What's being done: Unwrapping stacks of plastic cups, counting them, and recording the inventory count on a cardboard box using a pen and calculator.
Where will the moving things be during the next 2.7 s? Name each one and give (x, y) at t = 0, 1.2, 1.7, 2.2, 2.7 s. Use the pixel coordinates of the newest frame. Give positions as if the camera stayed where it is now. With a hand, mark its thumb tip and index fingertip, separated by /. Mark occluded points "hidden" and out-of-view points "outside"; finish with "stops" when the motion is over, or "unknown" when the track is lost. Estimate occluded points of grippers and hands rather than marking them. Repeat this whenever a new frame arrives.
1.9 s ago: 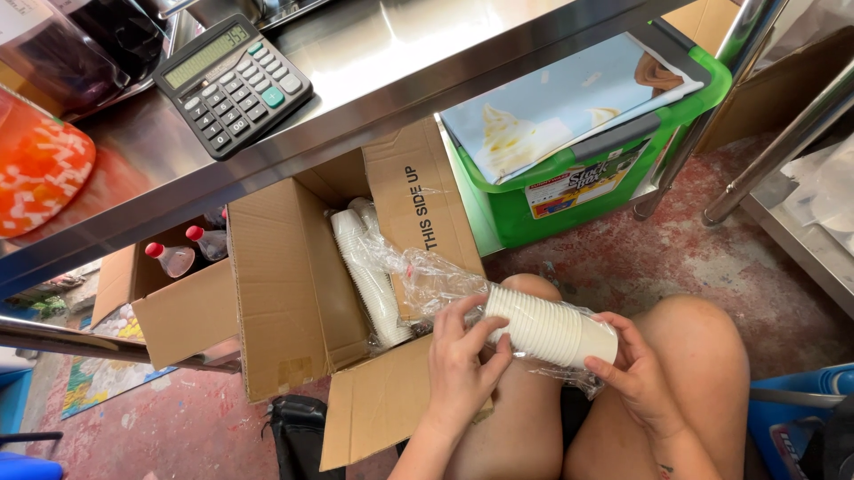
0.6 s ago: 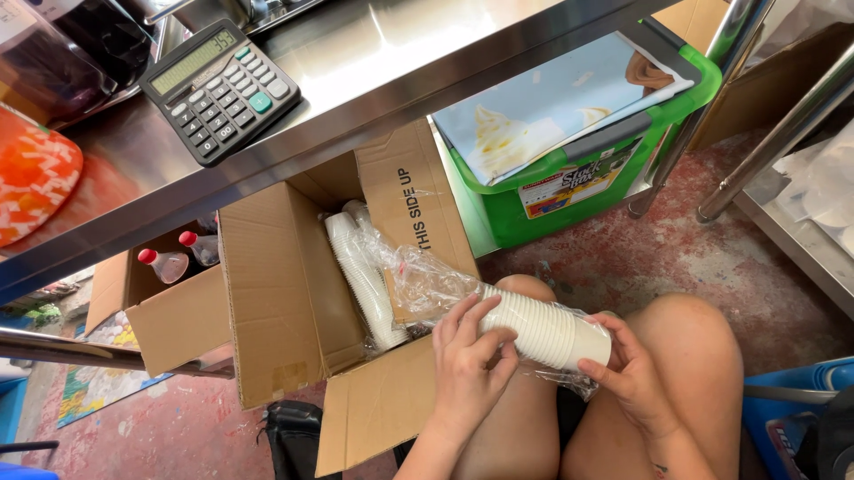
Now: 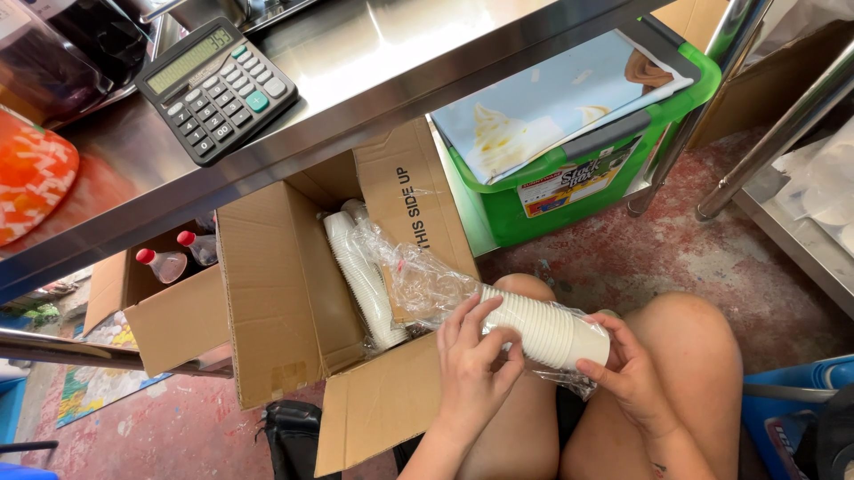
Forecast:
left hand: (514, 343)/(513, 343) (535, 345)/(527, 349) (533, 350)/(535, 352) (542, 350)/(535, 352) (557, 354)/(541, 352)

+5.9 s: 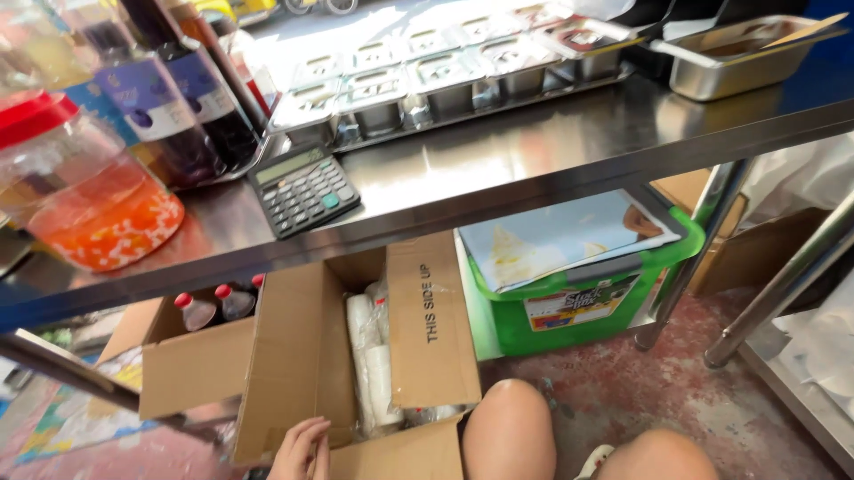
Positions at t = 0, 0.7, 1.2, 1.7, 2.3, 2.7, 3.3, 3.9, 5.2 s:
cardboard box marked THIS SIDE UP: (363, 357) (353, 362) (344, 348) (353, 345) (379, 346) (387, 349) stops
pale pink pen: hidden hidden (548, 453) (471, 388) (504, 333) (417, 329) (409, 349) (409, 350) (449, 333)
left hand: (321, 438)/(330, 427) outside/(309, 468) (321, 411)/(307, 421) (329, 400)/(318, 412) (369, 365)/(360, 368) (368, 365)/(370, 356) stops

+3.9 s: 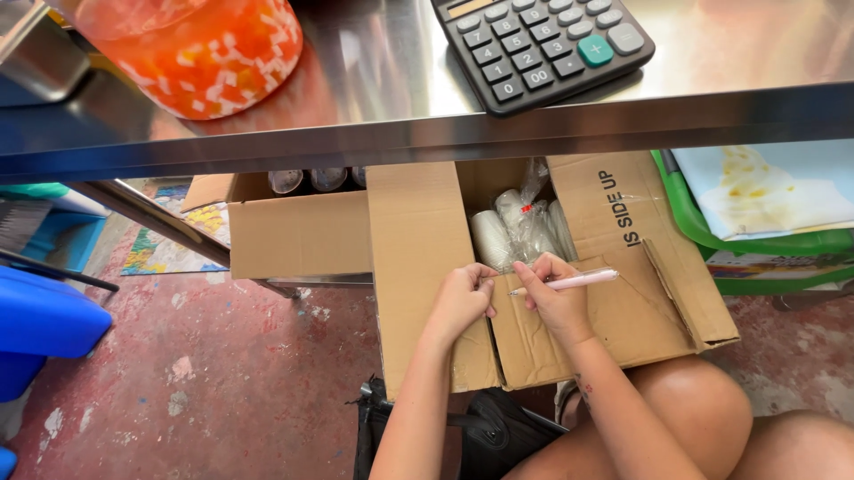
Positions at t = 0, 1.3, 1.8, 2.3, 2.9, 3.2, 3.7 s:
pale pink pen: (566, 283) (627, 273) (609, 269) (591, 265) (597, 265) (597, 265) hidden
left hand: (487, 283)/(495, 277) (490, 282)/(494, 275) (511, 289)/(497, 274) stops
right hand: (515, 261)/(533, 286) (604, 234)/(604, 255) (551, 254)/(578, 274) (543, 255)/(563, 270) (552, 255)/(569, 271) stops

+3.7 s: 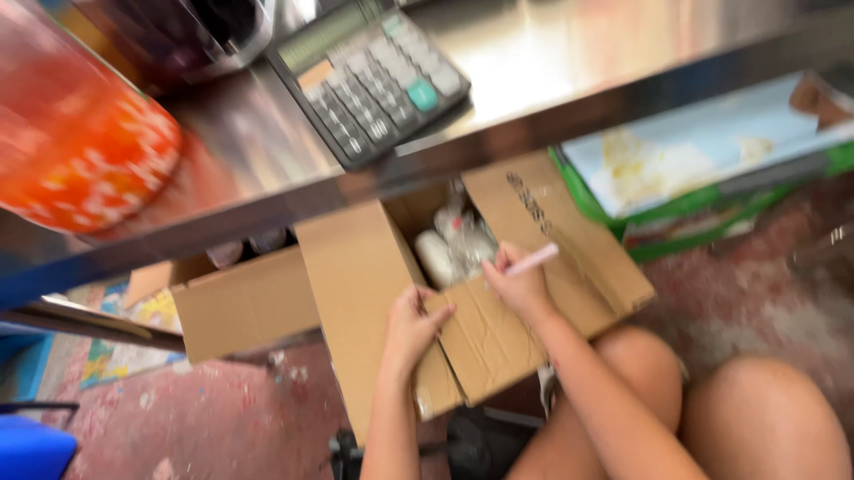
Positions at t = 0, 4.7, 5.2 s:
pale pink pen: hidden (445, 103) outside
right hand: (485, 264)/(502, 275) (439, 106)/(420, 119) (449, 12)/(426, 12)

